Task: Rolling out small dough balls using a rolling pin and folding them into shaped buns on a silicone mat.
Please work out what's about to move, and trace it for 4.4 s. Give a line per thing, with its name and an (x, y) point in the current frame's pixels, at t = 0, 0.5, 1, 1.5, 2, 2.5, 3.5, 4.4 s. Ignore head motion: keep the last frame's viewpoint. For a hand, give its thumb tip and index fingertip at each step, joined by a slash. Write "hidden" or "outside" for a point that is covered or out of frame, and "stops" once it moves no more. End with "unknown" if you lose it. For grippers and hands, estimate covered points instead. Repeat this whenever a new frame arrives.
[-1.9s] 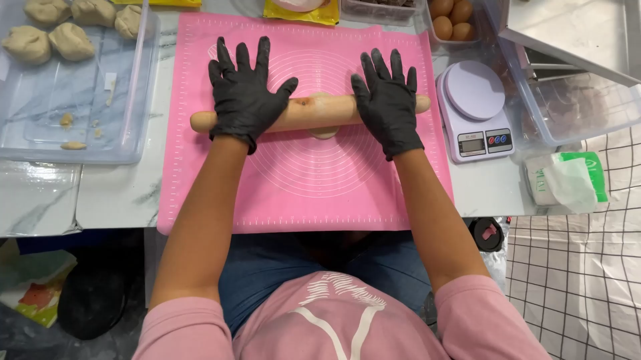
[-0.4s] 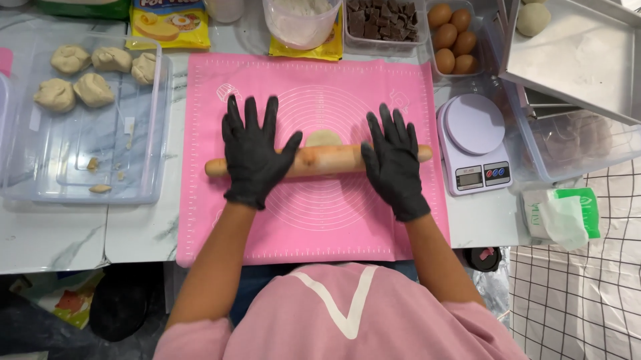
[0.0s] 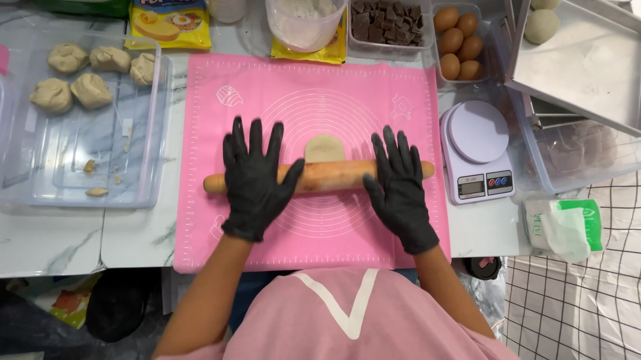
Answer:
wooden rolling pin: (320, 177) (321, 168) (322, 159) (319, 159) (316, 148) (323, 156) (319, 144) (321, 141)
left hand: (305, 162)/(281, 122) (303, 145)/(275, 110) (299, 132)/(272, 97) (295, 127)/(269, 94) (294, 106)/(262, 76) (307, 121)/(279, 78) (238, 104)/(233, 121) (233, 101)/(230, 103)
right hand: (363, 176)/(372, 136) (359, 161)/(370, 122) (361, 148)/(370, 113) (360, 142)/(371, 108) (357, 109)/(368, 78) (358, 144)/(377, 105) (387, 104)/(394, 123) (390, 105)/(389, 123)

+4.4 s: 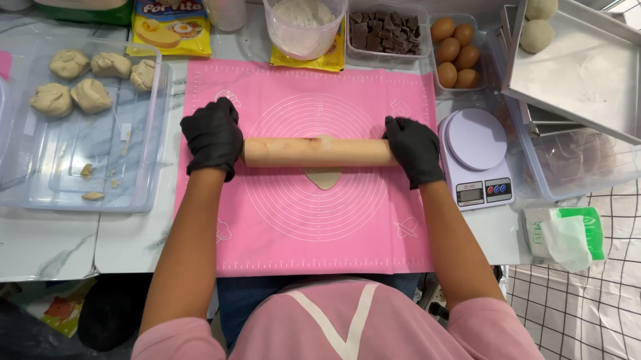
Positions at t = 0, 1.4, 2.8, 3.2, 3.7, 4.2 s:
wooden rolling pin: (319, 152) (322, 165) (318, 148) (317, 143) (321, 175) (323, 127)
left hand: (232, 113)/(229, 115) (250, 157)/(240, 156) (274, 139)/(231, 86) (272, 128)/(232, 81) (271, 184)/(229, 134) (272, 94)/(226, 52)
right hand: (386, 118)/(386, 135) (390, 170)/(396, 151) (386, 134)/(391, 111) (386, 129)/(393, 111) (383, 192)/(399, 154) (391, 100)/(395, 78)

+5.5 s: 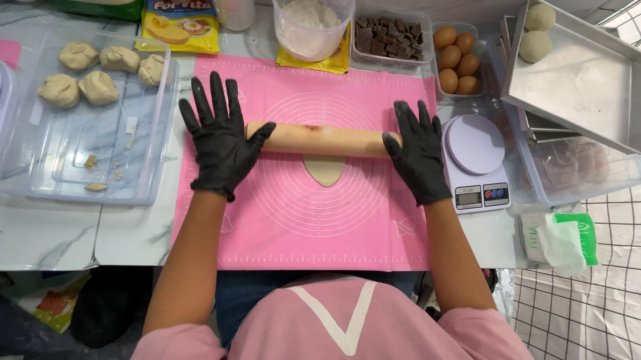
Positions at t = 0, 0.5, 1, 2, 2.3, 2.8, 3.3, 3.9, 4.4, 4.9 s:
wooden rolling pin: (320, 141) (323, 170) (320, 131) (320, 118) (320, 119) (320, 179) (320, 137) (320, 144) (321, 145) (323, 155)
left hand: (273, 126)/(232, 79) (271, 187)/(236, 136) (275, 110)/(234, 72) (274, 87)/(234, 54) (274, 84)/(234, 48) (272, 207)/(229, 158) (275, 136)/(240, 90) (277, 147)/(240, 104) (276, 150)/(239, 105) (276, 169)/(237, 125)
right hand: (382, 136)/(396, 105) (381, 195)/(404, 151) (381, 116)/(403, 85) (379, 91)/(391, 73) (382, 100)/(393, 76) (378, 213)/(403, 170) (381, 129)/(400, 101) (381, 140)/(398, 113) (382, 146)/(393, 120) (382, 159)/(398, 126)

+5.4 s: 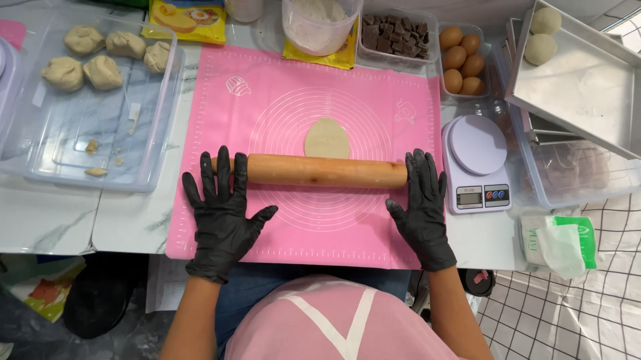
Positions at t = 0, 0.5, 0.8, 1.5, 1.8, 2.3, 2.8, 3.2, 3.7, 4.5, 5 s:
wooden rolling pin: (325, 171) (325, 118) (325, 146) (319, 157) (322, 141) (324, 124) (326, 179) (320, 153) (328, 157) (317, 160) (340, 149)
left hand: (276, 207)/(243, 154) (281, 92)/(253, 58) (279, 154)/(250, 101) (295, 151)/(270, 100) (302, 107)/(277, 71) (287, 68)/(267, 60) (296, 204)/(278, 157) (276, 155)/(281, 109) (341, 139)/(343, 110) (329, 154)/(338, 115) (381, 127)/(387, 89)
right hand: (384, 199)/(407, 158) (388, 108)/(402, 80) (390, 153)/(395, 125) (387, 128)/(383, 114) (356, 101)/(363, 88) (366, 69)/(372, 53) (349, 194)/(368, 149) (360, 192)/(371, 156) (367, 199)/(384, 158) (430, 169)/(431, 144) (392, 118)/(393, 102)

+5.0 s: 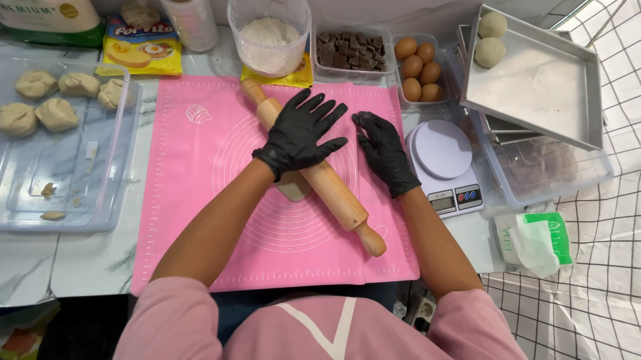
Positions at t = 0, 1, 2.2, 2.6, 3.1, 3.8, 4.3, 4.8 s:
wooden rolling pin: (314, 167) (283, 188) (285, 186) (317, 167) (314, 169) (256, 204) stops
left hand: (344, 144)/(346, 107) (278, 197)/(284, 152) (278, 189)/(284, 149) (359, 159)/(353, 122) (344, 166)/(346, 129) (177, 136)/(146, 110) (162, 119)/(148, 121) (126, 115)/(138, 114)

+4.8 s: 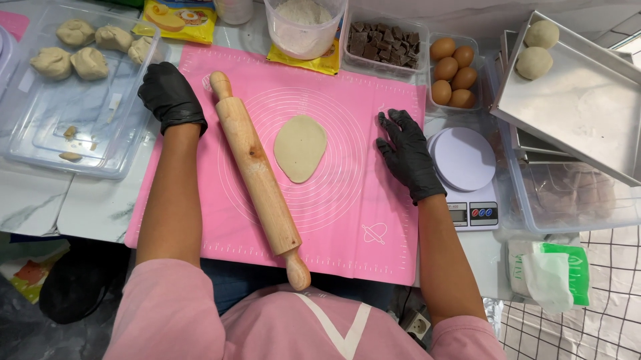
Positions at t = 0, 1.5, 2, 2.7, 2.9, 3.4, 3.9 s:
wooden rolling pin: (258, 176) (287, 147) (288, 141) (296, 159) (293, 155) (287, 156) (281, 153)
left hand: (155, 78)/(167, 79) (302, 174)/(301, 130) (315, 147)/(331, 103) (353, 172)/(363, 119) (351, 161)/(354, 109) (265, 183)/(258, 143) (266, 185)/(249, 136)
right hand: (380, 141)/(382, 118) (379, 141)/(380, 116) (380, 142)/(379, 117) (375, 138)/(382, 118) (389, 128)/(393, 118) (323, 110)/(320, 113) (323, 101)/(322, 100)

